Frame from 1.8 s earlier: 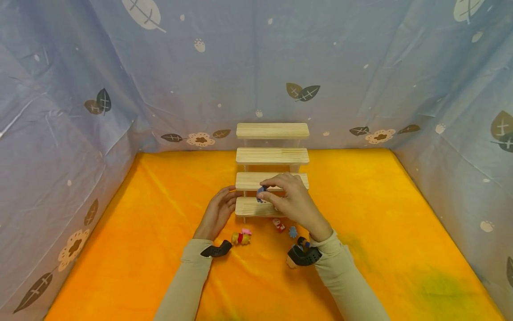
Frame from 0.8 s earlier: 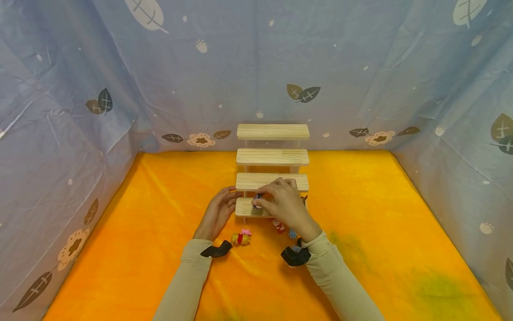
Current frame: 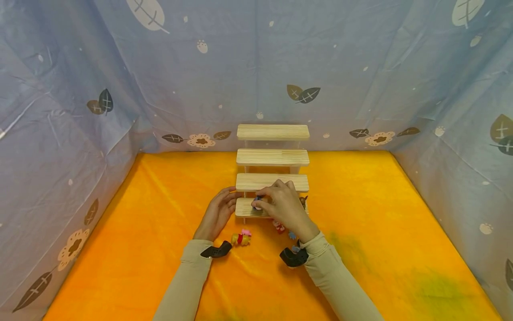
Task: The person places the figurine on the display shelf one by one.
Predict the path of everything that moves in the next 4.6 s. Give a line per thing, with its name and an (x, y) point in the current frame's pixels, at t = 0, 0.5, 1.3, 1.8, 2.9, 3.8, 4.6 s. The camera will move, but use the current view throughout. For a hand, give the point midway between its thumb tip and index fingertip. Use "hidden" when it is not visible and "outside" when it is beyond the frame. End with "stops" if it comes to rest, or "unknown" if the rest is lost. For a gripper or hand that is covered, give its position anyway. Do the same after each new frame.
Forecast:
right hand: (256, 201) (256, 201) (255, 202) (256, 206) (240, 216) (233, 251) (236, 249)

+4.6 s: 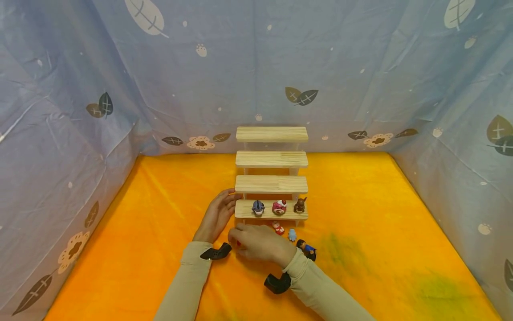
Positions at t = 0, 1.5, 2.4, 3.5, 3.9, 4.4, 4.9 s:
yellow Winnie the Pooh figurine: (237, 243) (238, 244) (237, 240) (236, 233) (236, 224) (238, 212) (241, 197)
right hand: (235, 250) (237, 249) (237, 243) (234, 236) (233, 225) (236, 211) (239, 196)

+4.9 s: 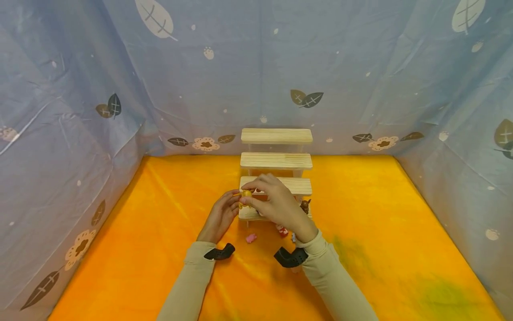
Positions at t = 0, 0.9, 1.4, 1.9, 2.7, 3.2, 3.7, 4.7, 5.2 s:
right hand: (243, 196) (244, 198) (243, 200) (243, 202) (241, 203) (242, 203) (242, 203) (259, 189) (273, 213)

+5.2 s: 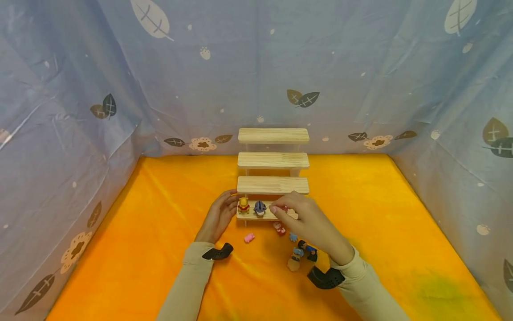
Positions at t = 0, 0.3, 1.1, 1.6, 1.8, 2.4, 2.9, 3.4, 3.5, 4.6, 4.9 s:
right hand: (272, 212) (278, 224) (286, 231) (292, 237) (292, 238) (291, 241) (291, 242) (292, 240) (292, 238) (289, 235) (289, 233)

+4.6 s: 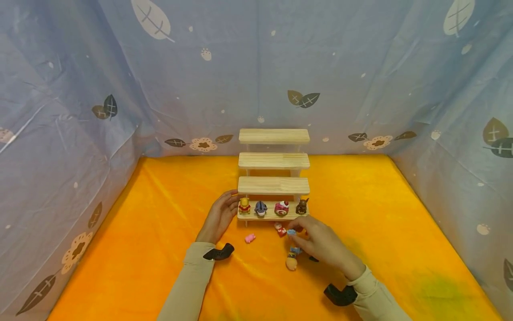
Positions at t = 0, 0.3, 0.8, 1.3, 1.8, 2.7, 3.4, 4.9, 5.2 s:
small light blue figurine: (291, 233) (291, 230) (292, 225) (294, 220) (293, 213) (293, 188) (303, 175) (302, 179) (302, 181)
right hand: (290, 235) (290, 233) (291, 229) (293, 224) (293, 215) (295, 190) (305, 173) (304, 177) (303, 179)

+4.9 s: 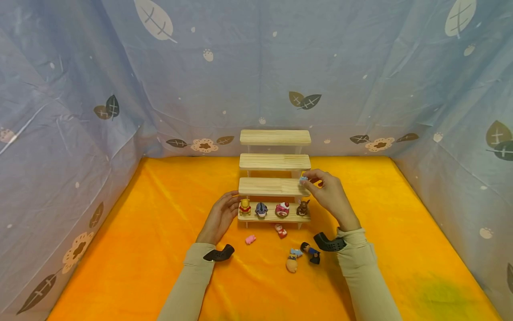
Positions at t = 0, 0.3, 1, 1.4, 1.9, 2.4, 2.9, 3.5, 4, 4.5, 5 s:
small red and white figurine: (281, 230) (281, 230) (281, 230) (281, 230) (281, 230) (281, 230) (281, 230) (281, 230) (280, 231) (279, 232) (284, 242)
right hand: (305, 179) (304, 180) (303, 180) (307, 176) (311, 175) (300, 204) (287, 224) (282, 235) (278, 244) (278, 246) (281, 247)

